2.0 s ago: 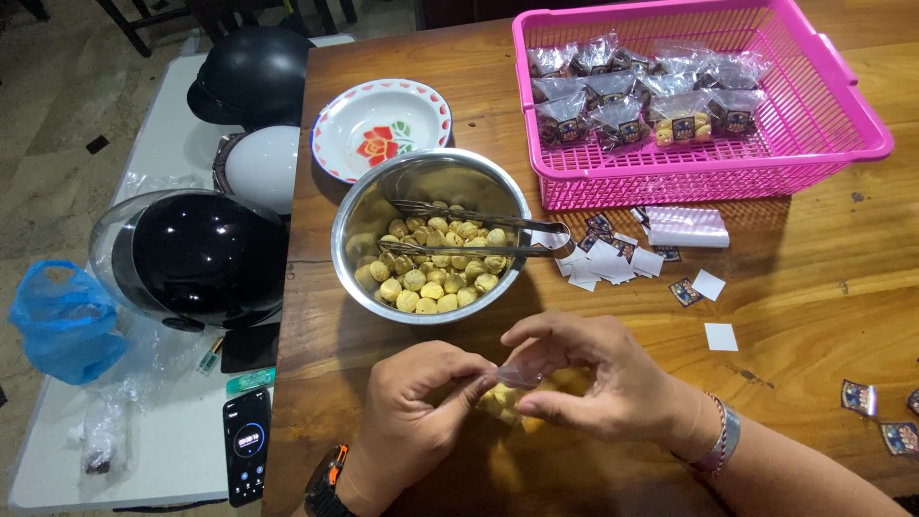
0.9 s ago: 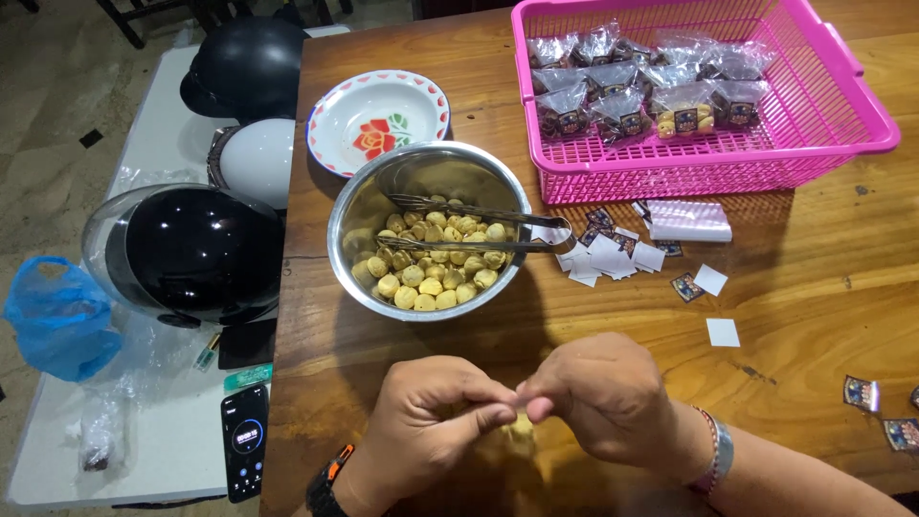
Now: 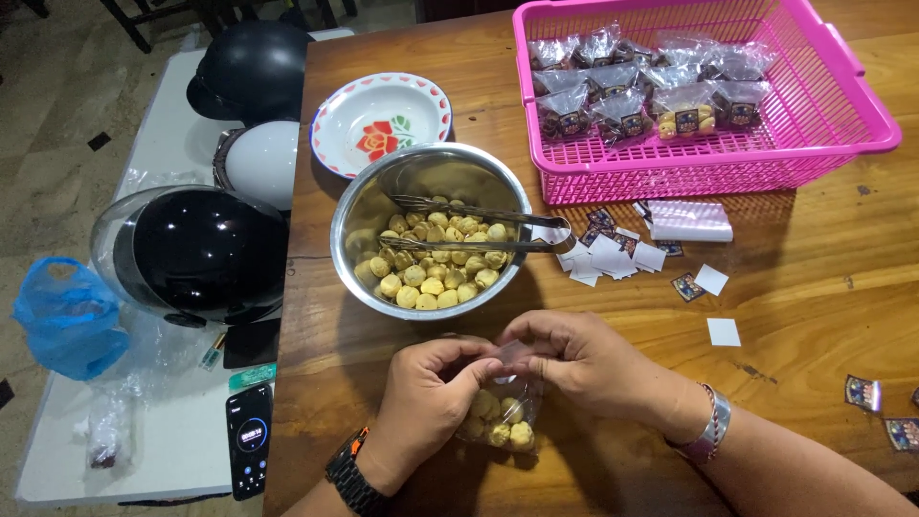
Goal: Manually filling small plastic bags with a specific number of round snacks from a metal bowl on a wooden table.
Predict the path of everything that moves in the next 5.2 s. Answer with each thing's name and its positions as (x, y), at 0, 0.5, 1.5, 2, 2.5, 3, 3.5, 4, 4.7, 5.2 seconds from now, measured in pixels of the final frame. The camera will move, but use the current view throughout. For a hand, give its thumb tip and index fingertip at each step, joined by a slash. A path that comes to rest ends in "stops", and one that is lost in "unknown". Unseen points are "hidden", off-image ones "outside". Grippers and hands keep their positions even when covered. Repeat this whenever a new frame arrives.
clear bag of round yellow snacks: (501, 412) (500, 395) (502, 410) (503, 400) (501, 405) (505, 399) (499, 398) (496, 369) (496, 355) (499, 360)
left hand: (497, 364)/(500, 355) (476, 355)/(487, 347) (491, 384)/(490, 376) (482, 376)/(489, 372) (494, 383)/(497, 371) (492, 381)/(492, 380) (511, 410)/(515, 400) (502, 385)/(507, 362) (502, 373)/(500, 353) (500, 388)/(502, 339)
right hand: (513, 364)/(500, 350) (519, 368)/(513, 355) (511, 391)/(514, 400) (503, 384)/(514, 373) (507, 385)/(514, 381) (516, 376)/(521, 376) (510, 379)/(514, 380) (514, 356)/(506, 313) (504, 373)/(499, 337) (507, 370)/(502, 333)

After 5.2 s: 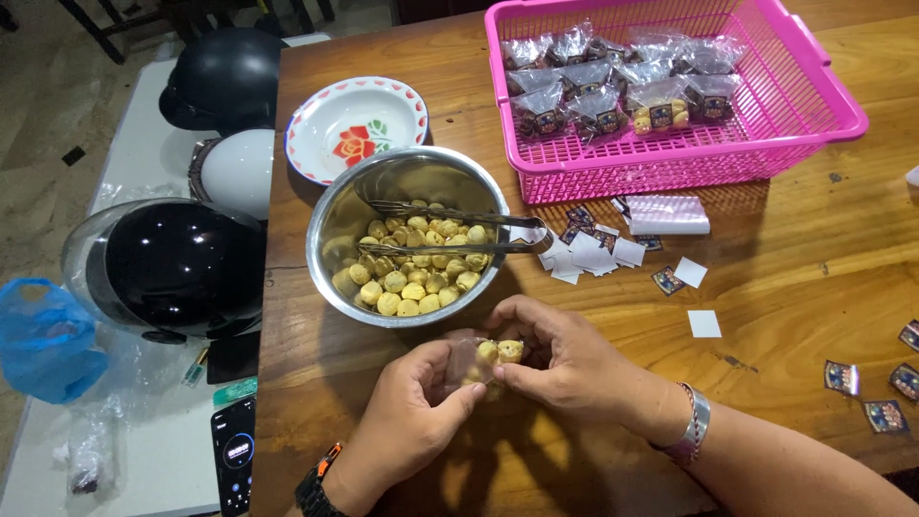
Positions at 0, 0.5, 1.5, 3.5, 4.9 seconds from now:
clear bag of round yellow snacks: (484, 360) (458, 354) (463, 358) (500, 377) (480, 364)
small dark printed sticker: (841, 378) (841, 378) (845, 377) hidden (521, 365)
left hand: (485, 388)/(487, 340) (451, 379)/(434, 383) (462, 368)/(462, 357) (465, 370)/(462, 353) (482, 372)/(489, 341)
right hand: (492, 370)/(486, 333) (489, 375)/(481, 308) (847, 370)/(844, 339) (867, 401)/(854, 403) (526, 363)/(532, 362)

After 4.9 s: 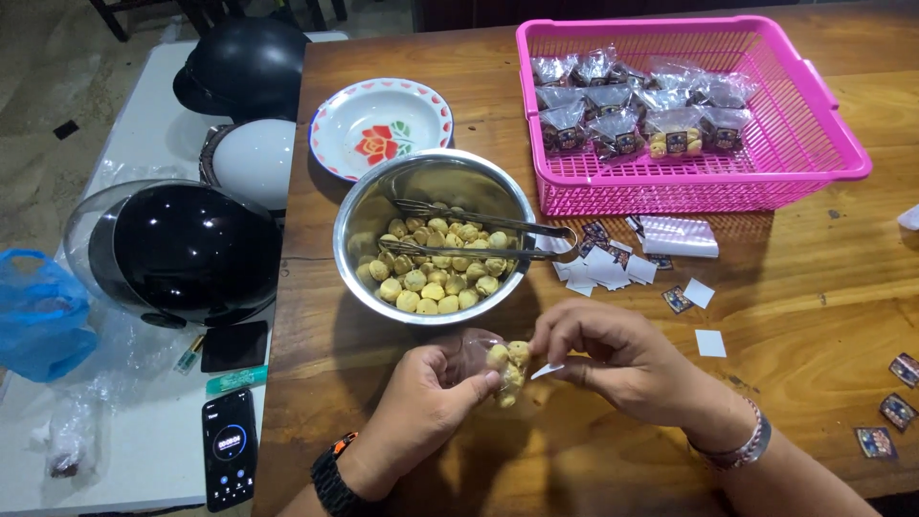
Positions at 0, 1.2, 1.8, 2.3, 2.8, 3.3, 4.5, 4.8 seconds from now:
clear bag of round yellow snacks: (497, 368) (495, 370) (496, 369) (494, 367) (495, 375) (498, 387) (498, 377) (643, 292)
small dark printed sticker: (546, 371) (547, 373) (528, 378) (518, 373) hidden hidden (520, 385) (676, 304)
left hand: (500, 376)/(506, 347) (498, 375)/(504, 347) (500, 377)/(508, 350) (506, 382)/(516, 354) (510, 393)/(513, 357) (511, 407)/(520, 361) (471, 356)/(477, 366) (481, 367)/(488, 364)
right hand: (550, 368)/(556, 367) (554, 370)/(550, 354) (528, 374)/(533, 365) (517, 370)/(533, 367) (514, 379)/(534, 367) (503, 395)/(513, 357) (531, 349)/(531, 353) (692, 270)/(683, 265)

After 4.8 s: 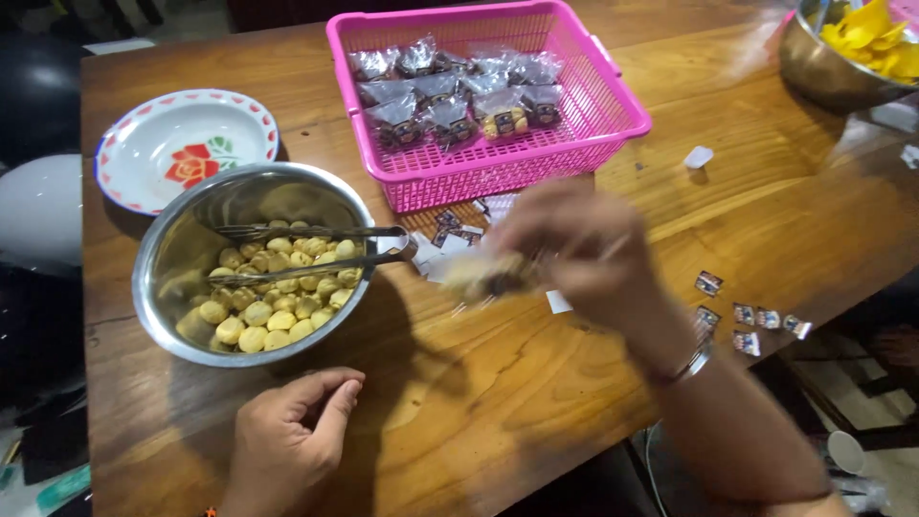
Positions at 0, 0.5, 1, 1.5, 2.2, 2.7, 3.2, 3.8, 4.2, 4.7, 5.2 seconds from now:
clear bag of round yellow snacks: (484, 276) (555, 93) (522, 126) stops
small dark printed sticker: (498, 284) (562, 98) (547, 111) (532, 124) stops
empty clear plastic bag: hidden hidden hidden (505, 205) (364, 367) (383, 407) (392, 359) (382, 371) (379, 349) (364, 363) (371, 362)
left hand: (353, 388)/(361, 382) (361, 384)/(369, 375) (368, 379)/(379, 367) (369, 379)/(382, 378) (386, 394)/(378, 340) (377, 397)/(342, 430) (358, 395)/(348, 386) (365, 385)/(349, 393) (376, 374)/(352, 421) (380, 386)/(363, 404) (357, 383)/(357, 371)
right hand: (510, 249)/(495, 247) (563, 64)/(562, 67) (551, 170)/(535, 173) (533, 212)/(520, 210) (381, 350)/(388, 368) (398, 399)/(395, 379) (419, 310)/(415, 323) (421, 294)/(429, 313) (369, 447)/(409, 423) (382, 394)/(394, 397) (397, 384)/(395, 389)

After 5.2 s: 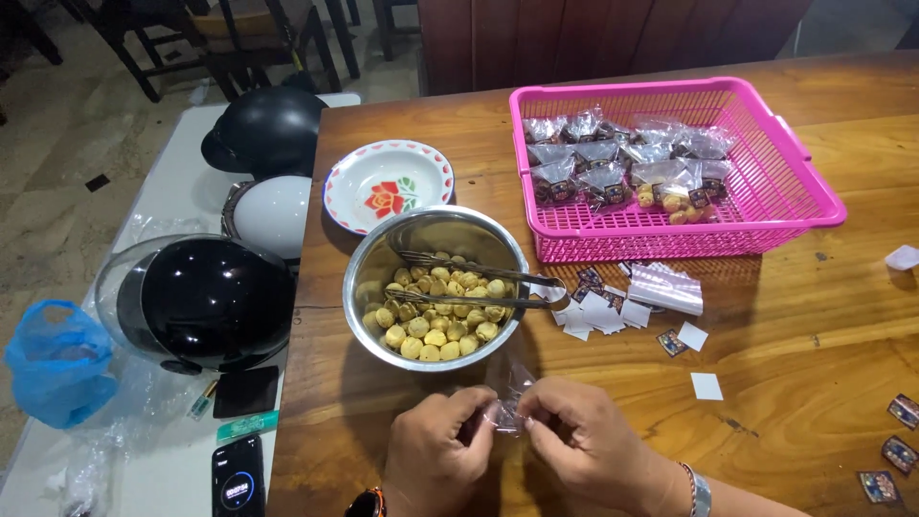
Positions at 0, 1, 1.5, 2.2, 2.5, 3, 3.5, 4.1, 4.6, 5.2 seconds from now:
empty clear plastic bag: (508, 395) (512, 399) (522, 412) (531, 436) (522, 416) (521, 401) (518, 398) (515, 406) (515, 396) (513, 389)
left hand: (492, 411)/(495, 399) (496, 414)/(493, 413) (524, 445)/(517, 444) (536, 488)/(526, 449) (505, 436)/(494, 435) (499, 421)/(492, 417) (498, 434)/(493, 434) (480, 424)/(480, 423) (488, 419)/(483, 428) (502, 412)/(492, 445)
right hand: (531, 423)/(527, 427) (551, 432)/(545, 423) (544, 429)/(539, 435) (577, 474)/(566, 471) (566, 468)/(543, 460) (532, 426)/(561, 434) (543, 398)/(560, 408) (548, 421)/(552, 404) (542, 405)/(554, 406) (546, 404)/(548, 419)

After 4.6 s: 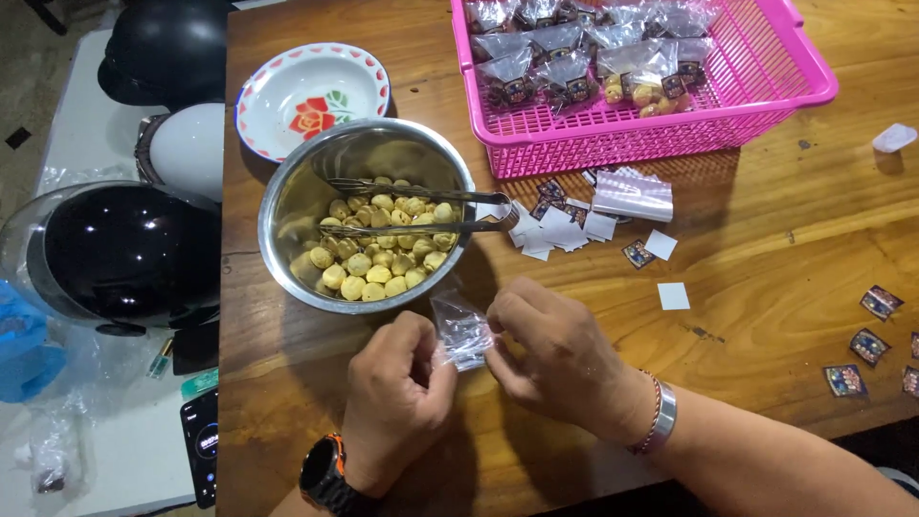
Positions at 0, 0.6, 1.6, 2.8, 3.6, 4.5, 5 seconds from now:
empty clear plastic bag: (461, 329) (456, 322) (460, 369) (485, 359) (456, 428) (444, 457) (465, 471)
left hand: (434, 356)/(428, 365) (445, 348)/(436, 383) (448, 376)/(452, 376) outside (448, 400)/(445, 406) (470, 400)/(461, 402) (461, 447)/(489, 437)
right hand: (491, 336)/(501, 336) (494, 335)/(494, 351) (469, 400)/(493, 409) (500, 366)/(507, 362) (487, 427)/(485, 419) (494, 450)/(484, 459) (498, 473)/(495, 479)

